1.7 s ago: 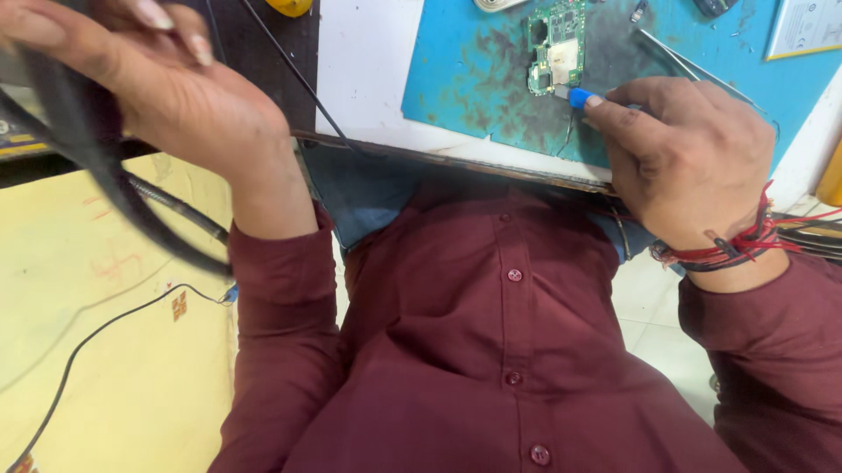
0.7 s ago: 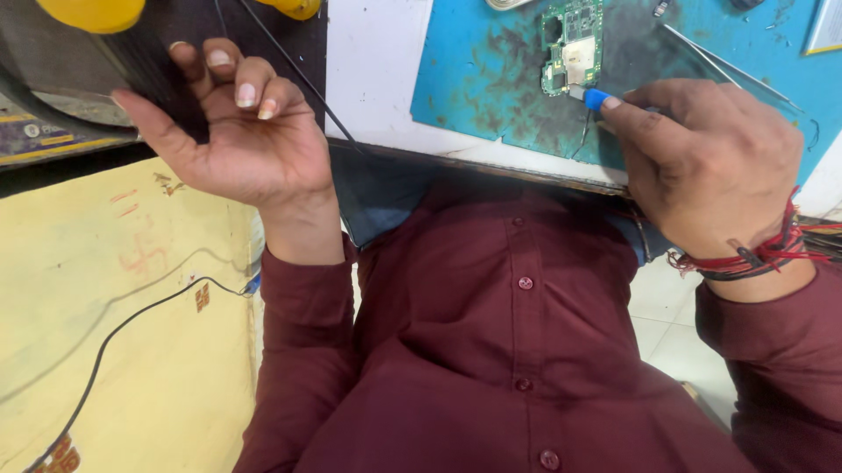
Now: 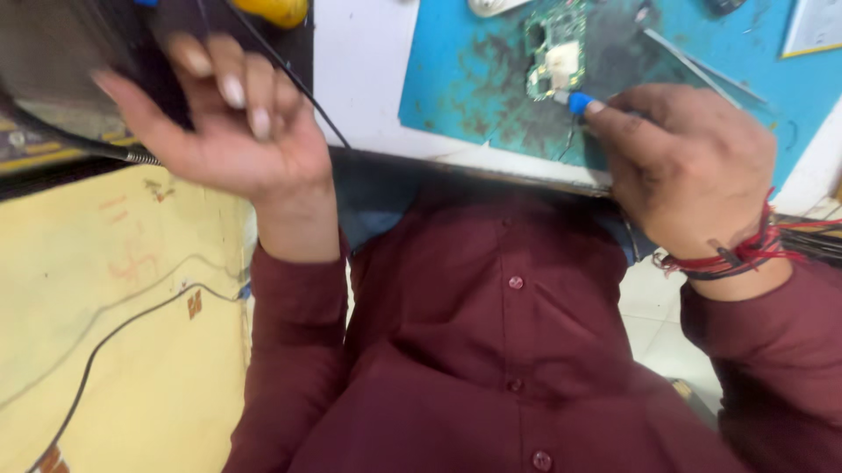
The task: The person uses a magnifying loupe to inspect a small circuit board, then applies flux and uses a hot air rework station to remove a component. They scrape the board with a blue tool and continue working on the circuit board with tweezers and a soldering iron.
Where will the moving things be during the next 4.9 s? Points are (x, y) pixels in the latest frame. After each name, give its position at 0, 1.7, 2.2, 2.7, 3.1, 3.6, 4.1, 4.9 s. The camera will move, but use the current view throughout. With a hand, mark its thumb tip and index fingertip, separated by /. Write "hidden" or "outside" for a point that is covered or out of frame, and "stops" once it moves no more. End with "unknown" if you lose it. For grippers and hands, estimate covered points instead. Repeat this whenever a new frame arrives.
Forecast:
blue-handled scraper blade: (592, 105) (586, 110) (584, 108) (582, 108) (593, 113) (593, 114) (602, 79) (760, 54)
black hot air gun with hose: (132, 59) (149, 47) stops
right hand: (615, 127)/(596, 120) (614, 133)/(599, 119) (618, 131)/(598, 117) (624, 138)/(595, 121) (626, 139)/(594, 124) (619, 142)/(594, 123) (614, 122)/(613, 99) (746, 100)/(752, 70)

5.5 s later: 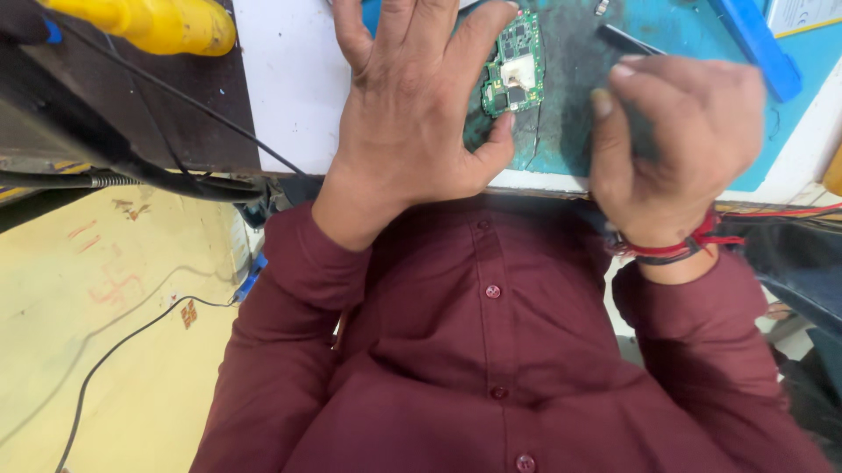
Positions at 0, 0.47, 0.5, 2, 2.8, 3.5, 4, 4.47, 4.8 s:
small green circuit board: (514, 66) (513, 74) (513, 74) (513, 78) (492, 81) (497, 80) (509, 79) (516, 85) (523, 82)
left hand: (499, 121)/(502, 12) (498, 133)/(502, 17) (498, 133)/(502, 16) (489, 120)/(516, 6) (491, 120)/(447, 56) (489, 118)/(463, 48) (495, 116)/(478, 52) (499, 126)/(488, 61) (481, 113)/(514, 48)
right hand: (620, 107)/(624, 86) (595, 108)/(602, 102) (595, 109)/(602, 103) (575, 96)/(587, 85) (607, 185)/(628, 177) (583, 212)/(628, 175) (586, 218)/(599, 208) (659, 73)/(692, 43) (653, 84)/(671, 69)

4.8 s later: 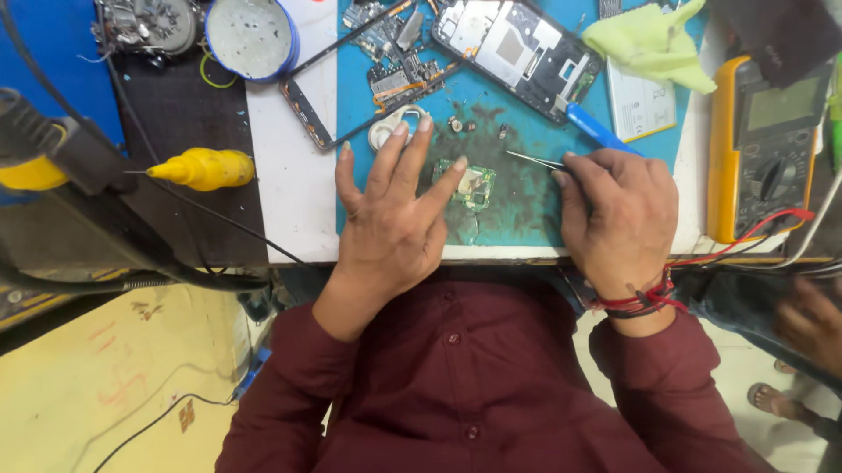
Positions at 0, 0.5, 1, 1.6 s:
blue-handled scraper blade: (603, 135) (606, 142) (521, 213) (511, 206)
left hand: (439, 208)/(456, 162) (486, 208)/(447, 145) (466, 218)/(440, 168) (466, 217)/(458, 180)
right hand: (566, 178)/(574, 167) (595, 140)/(607, 134) (523, 224)/(520, 198) (512, 216)/(515, 198)

